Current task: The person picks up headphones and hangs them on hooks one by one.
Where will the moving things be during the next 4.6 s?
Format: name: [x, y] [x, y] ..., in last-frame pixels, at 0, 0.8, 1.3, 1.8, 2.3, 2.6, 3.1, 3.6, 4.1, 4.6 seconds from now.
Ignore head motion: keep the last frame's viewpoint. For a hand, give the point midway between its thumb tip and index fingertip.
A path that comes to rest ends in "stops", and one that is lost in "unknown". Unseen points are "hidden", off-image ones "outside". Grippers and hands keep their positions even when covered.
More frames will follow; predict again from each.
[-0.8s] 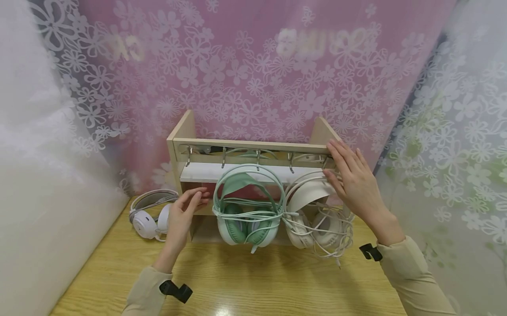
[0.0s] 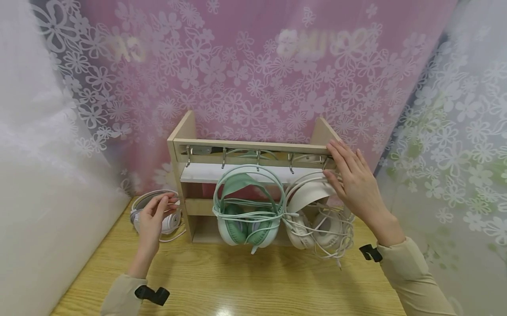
white headphones with gray cable: [158, 216] [158, 216] [158, 216] [158, 216] [158, 216] [158, 217] [156, 221] [154, 226] [152, 233] [152, 238]
left hand: [177, 196] [160, 197] [160, 204] [157, 210] [158, 213] [157, 215] [156, 219] [154, 226] [152, 232] [152, 240]

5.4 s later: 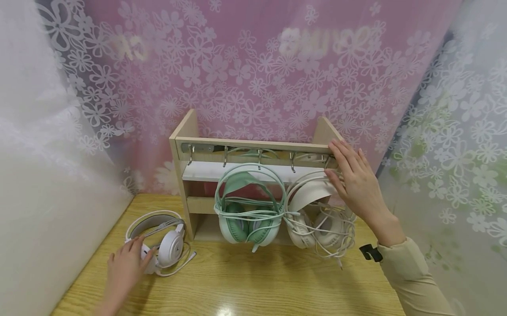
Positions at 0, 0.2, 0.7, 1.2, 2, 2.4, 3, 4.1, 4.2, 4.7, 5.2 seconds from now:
left hand: [155, 242] [152, 233] [138, 216] [131, 226] [137, 234] [139, 232] [131, 227] [135, 223] [135, 223] [132, 227] [126, 221]

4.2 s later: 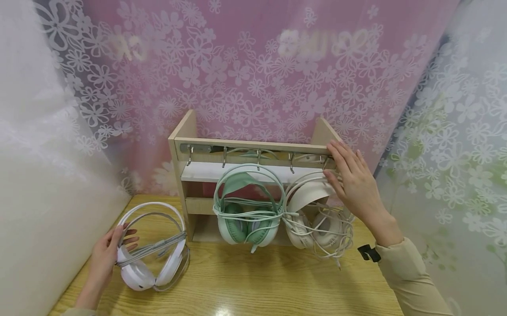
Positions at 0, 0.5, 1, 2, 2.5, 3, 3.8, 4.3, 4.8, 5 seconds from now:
white headphones with gray cable: [151, 248] [149, 249] [146, 244] [155, 231] [163, 221] [168, 209] [174, 204] [176, 201] stops
left hand: [133, 224] [130, 227] [124, 222] [133, 207] [141, 195] [147, 183] [154, 179] [157, 177] [157, 179] [154, 184]

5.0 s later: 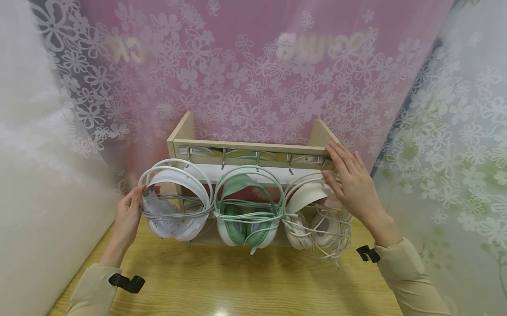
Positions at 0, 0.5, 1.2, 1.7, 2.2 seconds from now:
left hand: [152, 186] [144, 193] [140, 199] [143, 208] unknown
right hand: [329, 160] [332, 162] [353, 179] [361, 203] unknown

